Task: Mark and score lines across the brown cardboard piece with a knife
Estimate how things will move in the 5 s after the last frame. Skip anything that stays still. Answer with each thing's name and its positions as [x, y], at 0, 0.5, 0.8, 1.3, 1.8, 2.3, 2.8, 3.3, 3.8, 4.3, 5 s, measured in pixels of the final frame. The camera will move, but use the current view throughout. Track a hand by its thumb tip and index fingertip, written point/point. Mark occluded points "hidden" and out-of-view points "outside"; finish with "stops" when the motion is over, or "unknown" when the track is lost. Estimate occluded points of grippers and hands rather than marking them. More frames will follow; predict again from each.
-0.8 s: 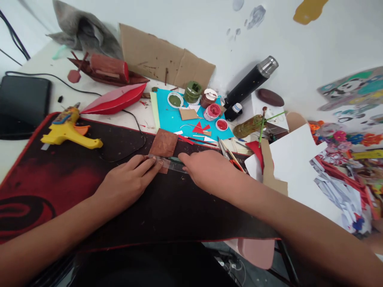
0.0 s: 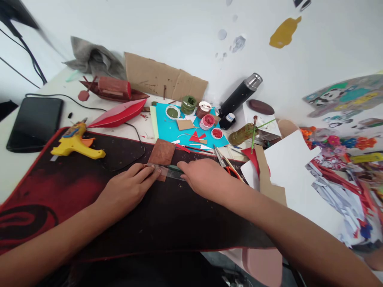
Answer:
green and black craft knife: [175, 168] [155, 144] [143, 130] [184, 170] [181, 169] [179, 170] [175, 167] stops
right hand: [185, 174]/[182, 170] [159, 152]/[160, 145] [144, 139]/[147, 139] [187, 178]/[182, 173] [186, 178]/[183, 170] [185, 176]/[183, 170] [186, 172]/[184, 170] [184, 172]/[184, 170] [187, 174]/[188, 171] [187, 174]/[186, 171] [184, 173]/[184, 172]

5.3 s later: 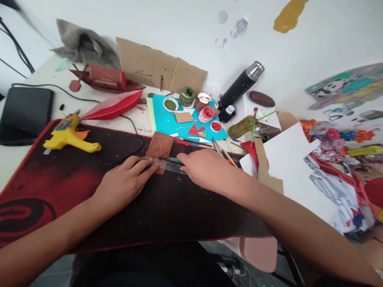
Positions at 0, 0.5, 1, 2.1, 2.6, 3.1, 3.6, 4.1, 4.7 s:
green and black craft knife: [175, 160] [177, 161] [175, 160] [181, 165] [184, 171] [180, 163] [180, 163] [176, 161] [172, 160]
clear plastic ruler: [166, 165] [166, 165] [166, 165] [165, 167] [167, 174] stops
right hand: [185, 166]/[184, 164] [185, 168]/[185, 164] [185, 165]/[183, 164] [183, 175]/[184, 165] [182, 183]/[184, 177] [186, 170]/[182, 164] [186, 169]/[184, 165] [188, 166]/[187, 166] [186, 163]/[184, 165]

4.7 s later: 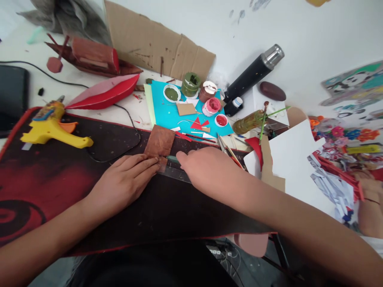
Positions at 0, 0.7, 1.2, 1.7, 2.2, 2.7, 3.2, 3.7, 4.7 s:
green and black craft knife: [174, 158] [181, 160] [181, 158] [179, 158] [177, 157] [177, 160] [184, 158] [183, 158] [178, 158]

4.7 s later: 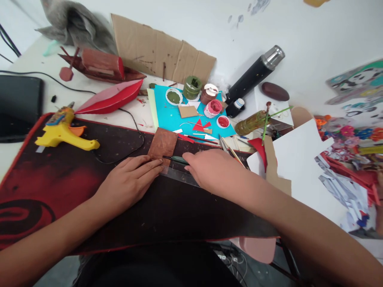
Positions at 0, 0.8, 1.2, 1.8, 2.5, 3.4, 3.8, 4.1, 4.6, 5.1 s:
green and black craft knife: [180, 159] [184, 162] [185, 165] [191, 168] [188, 172] [194, 159] [197, 165] [198, 167] [200, 167] [203, 166]
clear plastic ruler: [169, 173] [170, 173] [172, 172] [179, 175] [171, 195] [178, 195] [178, 195] [181, 195] [182, 185] [184, 173]
left hand: [153, 175]/[165, 167] [154, 173]/[166, 167] [156, 175]/[167, 168] [167, 179]/[175, 170] [145, 178]/[156, 173] [160, 170]/[169, 163] [165, 170]/[172, 165] [165, 185]/[166, 179] [149, 184]/[171, 182] [159, 166]/[174, 164]
right hand: [189, 166]/[191, 164] [186, 172]/[183, 163] [185, 177]/[187, 165] [192, 179]/[193, 168] [186, 182]/[187, 175] [193, 168]/[190, 157] [198, 174]/[192, 162] [197, 175]/[192, 165] [198, 174]/[194, 164] [201, 173]/[196, 163]

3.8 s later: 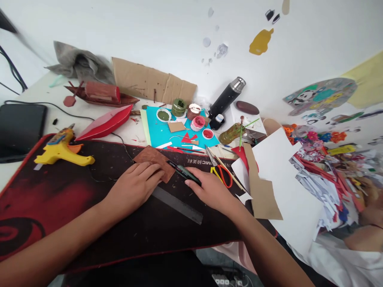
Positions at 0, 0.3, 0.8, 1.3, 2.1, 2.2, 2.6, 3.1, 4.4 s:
clear plastic ruler: [171, 201] [172, 202] [172, 191] [174, 181] [174, 173] stops
left hand: [156, 179]/[163, 175] [156, 194]/[157, 189] [141, 193]/[162, 190] [150, 176]/[165, 174] [155, 175]/[166, 168] stops
right hand: [187, 181]/[181, 171] [186, 182]/[181, 173] [187, 181]/[183, 173] [190, 179]/[186, 171] [183, 187]/[184, 173] [184, 187]/[186, 172] [185, 186]/[186, 172] [185, 186]/[186, 172] [188, 180]/[184, 170]

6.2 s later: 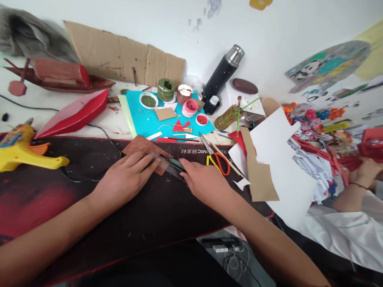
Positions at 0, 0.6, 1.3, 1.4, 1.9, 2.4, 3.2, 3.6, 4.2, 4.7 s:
right hand: [182, 174]/[180, 160] [183, 172]/[181, 163] [185, 167]/[178, 160] [184, 167]/[180, 163] [184, 169]/[183, 164] [188, 170]/[187, 166] [185, 169]/[186, 165] stops

